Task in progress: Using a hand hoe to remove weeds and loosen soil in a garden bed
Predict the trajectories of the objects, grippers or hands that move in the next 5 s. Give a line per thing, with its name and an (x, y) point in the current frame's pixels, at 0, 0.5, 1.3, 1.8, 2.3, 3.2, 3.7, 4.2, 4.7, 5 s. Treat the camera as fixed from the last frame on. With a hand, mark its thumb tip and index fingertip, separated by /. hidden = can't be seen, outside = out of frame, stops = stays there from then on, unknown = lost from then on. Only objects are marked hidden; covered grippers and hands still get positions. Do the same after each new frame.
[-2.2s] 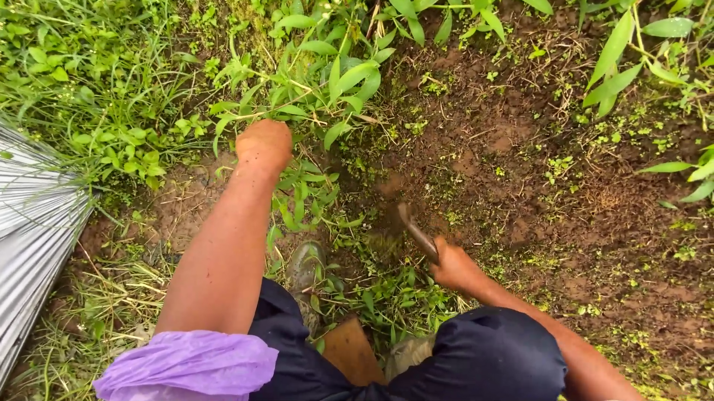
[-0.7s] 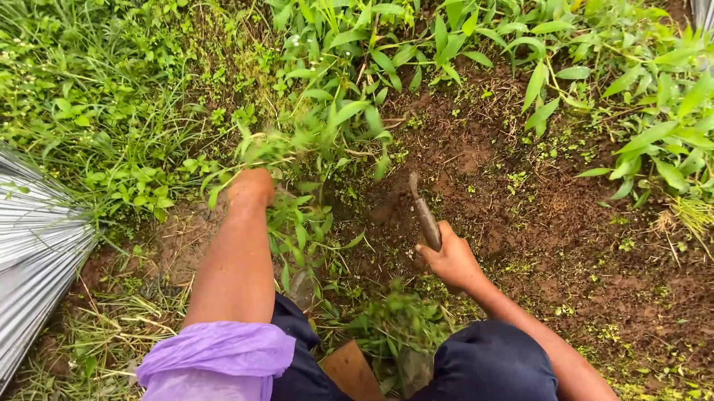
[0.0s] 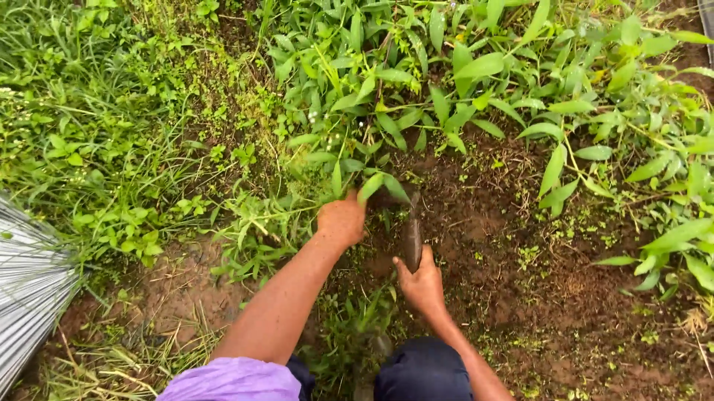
hand hoe with wooden handle: (414, 221) (398, 232) (450, 200) (427, 193) (394, 197) (457, 234) (411, 246) (454, 234) (444, 248) (434, 249)
clump of broad-leaved weeds: (351, 173) (349, 175) (352, 168) (351, 167) (349, 170) (360, 177) (355, 180) (375, 163) (385, 152) (385, 185)
left hand: (361, 228)/(360, 197) (333, 215)/(330, 210) (316, 209)/(313, 205) (331, 218)/(326, 219) (332, 221)/(321, 218) (362, 207)/(342, 185) (351, 196)/(343, 196) (408, 174)/(407, 104) (401, 160)/(416, 127) (368, 181)/(388, 165)
right hand: (394, 261)/(408, 258) (390, 272)/(400, 262) (400, 235)/(413, 228) (388, 228)/(400, 222) (373, 230)/(382, 217) (414, 275)/(427, 270) (398, 291)/(408, 284) (416, 262)/(426, 262) (410, 268)/(404, 266) (412, 267)/(400, 272)

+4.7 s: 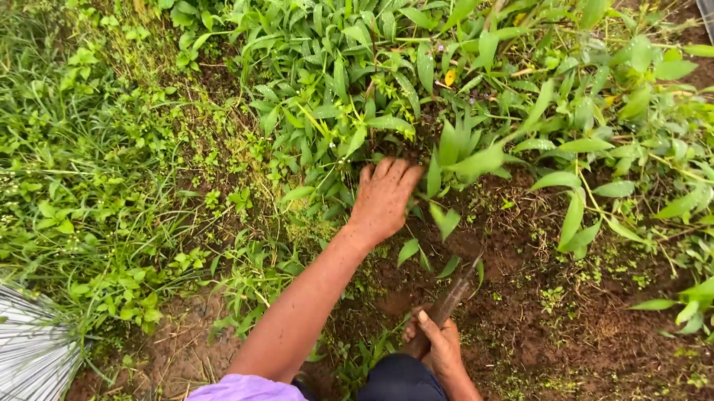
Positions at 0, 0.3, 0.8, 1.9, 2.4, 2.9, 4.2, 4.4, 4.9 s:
hand hoe with wooden handle: (459, 290) (447, 291) (518, 270) (483, 220) (420, 241) (464, 194) (490, 137) (369, 199) (393, 164)
clump of broad-leaved weeds: (385, 195) (389, 228) (359, 252) (353, 243) (343, 242) (342, 231) (314, 205) (312, 197) (305, 200)
left hand: (403, 201)/(416, 167) (371, 226)/(390, 208) (353, 248)/(360, 240) (330, 258)/(346, 245) (320, 255)/(339, 242) (325, 248)/(337, 237) (294, 241)/(298, 232) (288, 239)/(292, 233) (279, 240)/(283, 233)
right hand: (424, 314)/(418, 311) (426, 314)/(414, 318) (467, 314)/(475, 311) (432, 257)/(459, 250) (407, 304)/(412, 300) (427, 246)/(441, 240) (408, 194)/(426, 179) (365, 250)/(374, 235) (371, 220)/(384, 206)

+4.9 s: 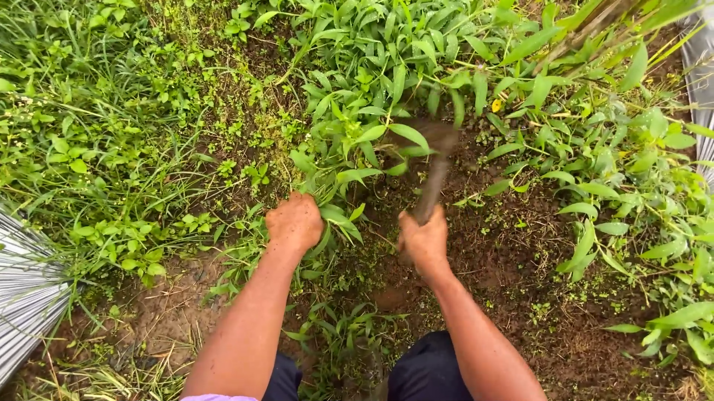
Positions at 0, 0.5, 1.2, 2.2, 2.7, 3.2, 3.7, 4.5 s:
hand hoe with wooden handle: (436, 169) (427, 160) (497, 126) (485, 119) (493, 116) (470, 113) (406, 112) (378, 193)
clump of broad-leaved weeds: (335, 187) (333, 186) (328, 191) (325, 195) (322, 195) (321, 202) (321, 205) (343, 210)
left hand: (306, 219)/(308, 214) (309, 220)/(307, 216) (309, 223)/(305, 220) (308, 224)/(303, 230) (305, 221)/(303, 235) (300, 225)/(300, 241) (299, 227)/(297, 240) (349, 200)/(342, 148)
right hand: (407, 215)/(418, 205) (404, 201)/(413, 191) (431, 170)/(448, 157) (419, 163)/(431, 152) (414, 152)/(427, 142) (402, 152)/(414, 142) (374, 171)/(384, 163) (370, 238)/(381, 229)

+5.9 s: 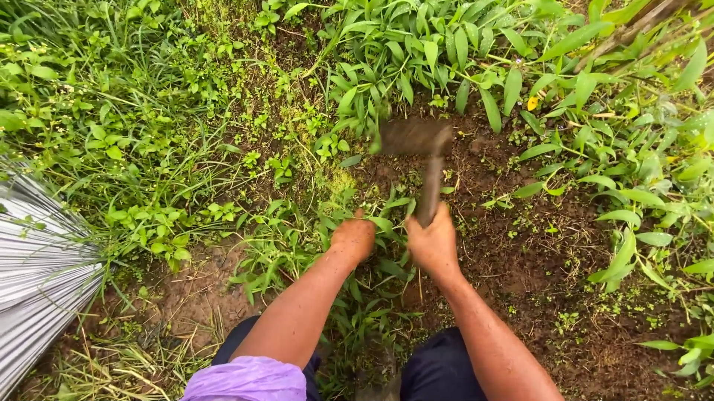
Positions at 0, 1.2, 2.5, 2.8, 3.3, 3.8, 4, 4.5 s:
hand hoe with wooden handle: (433, 165) (430, 209) (366, 240) (378, 207) (394, 235) (396, 220) (371, 249) (362, 245)
clump of broad-leaved weeds: (374, 245) (382, 298) (367, 325) (367, 325) (370, 328) stops
left hand: (371, 233)/(367, 237) (362, 291)/(366, 283) (363, 330)/(357, 311) (360, 336)/(361, 325) (359, 336)/(356, 335) (357, 344)/(357, 345) stops
right hand: (410, 222)/(419, 216) (425, 265)/(432, 251) (389, 287)/(394, 268) (388, 266)/(390, 251) (408, 297)/(413, 279) (396, 276)/(407, 264) (391, 290)/(395, 271) (386, 284)/(388, 265)

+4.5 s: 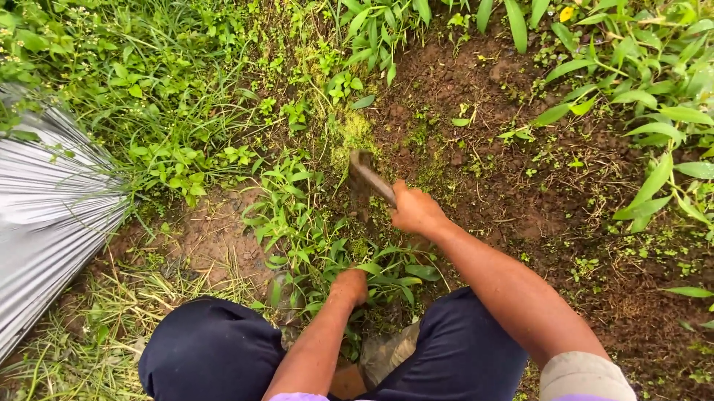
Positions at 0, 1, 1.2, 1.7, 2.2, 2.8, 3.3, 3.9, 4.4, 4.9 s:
hand hoe with wooden handle: (368, 178) (382, 154) (384, 189) (390, 157) (385, 141) (393, 141) (437, 134) (448, 170) (530, 127) (525, 148)
small bunch of leafy weeds: (289, 214) (289, 214) (289, 214) (289, 214) (243, 211) stops
clump of broad-leaved weeds: (377, 270) (379, 268) (378, 267) (380, 270) (259, 238) (258, 225) stops
left hand: (361, 289)/(360, 289) (362, 285)/(363, 286) (364, 285)/(363, 283) (369, 289)/(374, 274) (263, 245)/(243, 243) (347, 235)/(347, 224) (361, 239)/(351, 239) (387, 251)/(370, 242) (379, 251)/(361, 241) (375, 250)/(362, 246)
right hand: (390, 218)/(394, 201) (398, 211)/(408, 196) (408, 222)/(410, 208) (415, 204)/(421, 191) (404, 194)/(415, 180) (409, 188)/(422, 175) (444, 194)/(458, 181) (441, 217)/(455, 200) (483, 167)/(498, 159) (482, 188)/(498, 182)

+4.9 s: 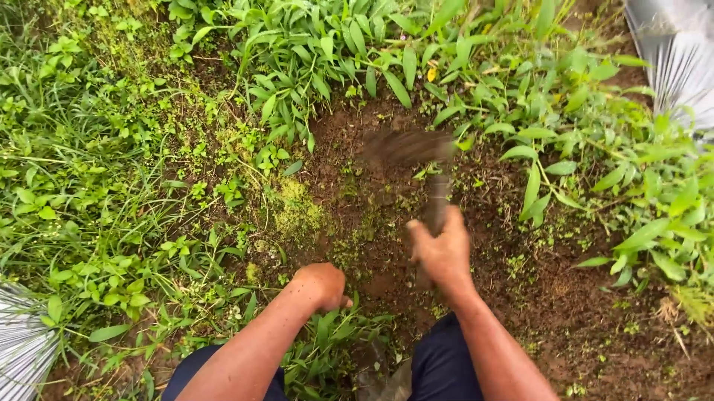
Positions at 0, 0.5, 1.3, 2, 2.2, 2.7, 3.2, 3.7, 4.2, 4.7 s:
hand hoe with wooden handle: (436, 183) (527, 187) (495, 197) (398, 237) (405, 228) (376, 218) (323, 207) (323, 208) (324, 190) (317, 190)
left hand: (340, 306)/(328, 305) (345, 299)/(324, 302) (332, 287)/(311, 296) (332, 287)/(308, 294) (328, 285)/(305, 293) (315, 276)/(301, 285) (294, 300)/(298, 303) (294, 311)/(302, 308) (277, 304)/(277, 305) (277, 297)/(275, 300)
right hand: (415, 225)/(425, 215) (461, 214)/(480, 211) (447, 227)/(462, 222) (381, 270)/(390, 267) (375, 259)/(385, 255) (349, 254)/(360, 248) (310, 243)/(323, 240) (311, 247)/(325, 240) (313, 237)/(326, 226) (314, 233)/(326, 220)

